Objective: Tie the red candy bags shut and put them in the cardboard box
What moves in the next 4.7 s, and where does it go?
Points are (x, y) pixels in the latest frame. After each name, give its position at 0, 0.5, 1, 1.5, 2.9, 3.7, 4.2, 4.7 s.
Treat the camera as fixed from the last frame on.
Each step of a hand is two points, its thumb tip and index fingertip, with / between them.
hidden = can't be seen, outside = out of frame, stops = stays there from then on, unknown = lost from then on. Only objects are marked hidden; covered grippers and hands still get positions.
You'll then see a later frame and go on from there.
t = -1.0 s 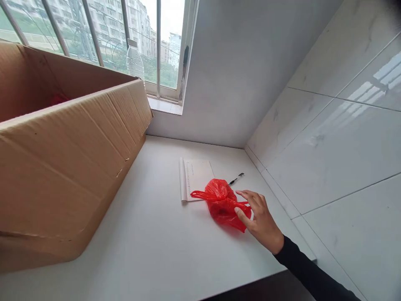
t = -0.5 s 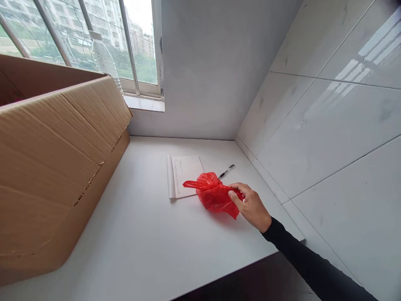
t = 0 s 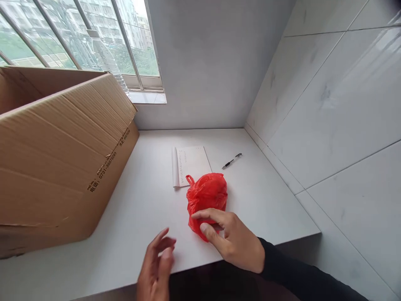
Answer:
red plastic candy bag: (207, 201) (187, 203) (182, 203) (181, 209) (177, 221) (176, 225) (181, 226) (185, 229)
left hand: (178, 244)/(171, 224) (153, 215)/(150, 205) (148, 200)/(150, 191) (174, 215)/(155, 205) (150, 220)/(149, 242) (146, 220)/(154, 212) (148, 223)/(158, 226) (156, 226)/(163, 226)
right hand: (207, 219)/(196, 212) (223, 184)/(216, 179) (226, 180)/(222, 179) (200, 215)/(190, 214) (202, 197)/(204, 188) (188, 222)/(177, 208) (198, 224)/(187, 217) (206, 226)/(199, 219)

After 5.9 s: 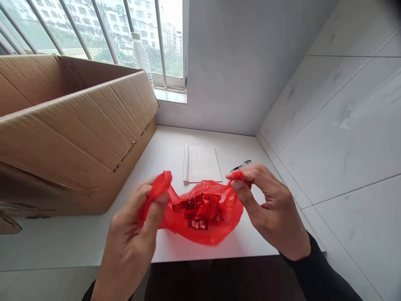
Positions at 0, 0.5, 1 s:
red plastic candy bag: (199, 212) (211, 255) (203, 249)
left hand: (167, 195)/(175, 193) (221, 209)/(205, 239) (200, 220)/(208, 218)
right hand: (234, 186)/(227, 182) (213, 202)/(200, 188) (214, 193)/(196, 188)

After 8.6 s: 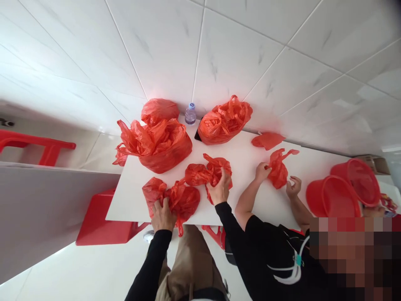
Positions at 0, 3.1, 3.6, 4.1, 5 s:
bunch of red candy bags: (210, 173) hidden hidden hidden outside

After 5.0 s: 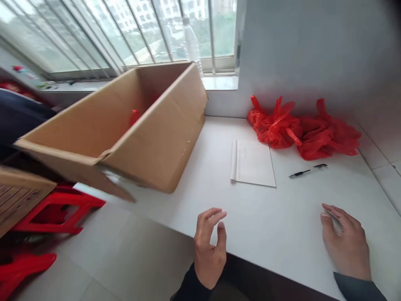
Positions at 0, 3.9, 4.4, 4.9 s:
red plastic candy bag: hidden (276, 127) (273, 173) (246, 208)
right hand: (328, 216)/(324, 207) (272, 131)/(277, 126) (255, 185)/(251, 173) (270, 223)/(254, 216)

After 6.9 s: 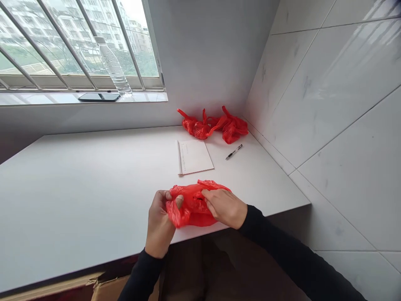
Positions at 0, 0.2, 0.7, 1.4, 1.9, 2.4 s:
red plastic candy bag: (196, 204) (194, 185) (188, 177) (192, 175) (195, 183) (192, 174)
left hand: (185, 197)/(173, 201) (173, 176)/(173, 178) (166, 166)/(169, 168) (170, 170)/(170, 169) (180, 187)/(165, 170) (181, 181)/(182, 175)
right hand: (208, 201)/(204, 202) (198, 188)/(199, 167) (194, 173)/(192, 161) (202, 170)/(199, 156) (201, 184)/(210, 184) (193, 165)/(201, 169)

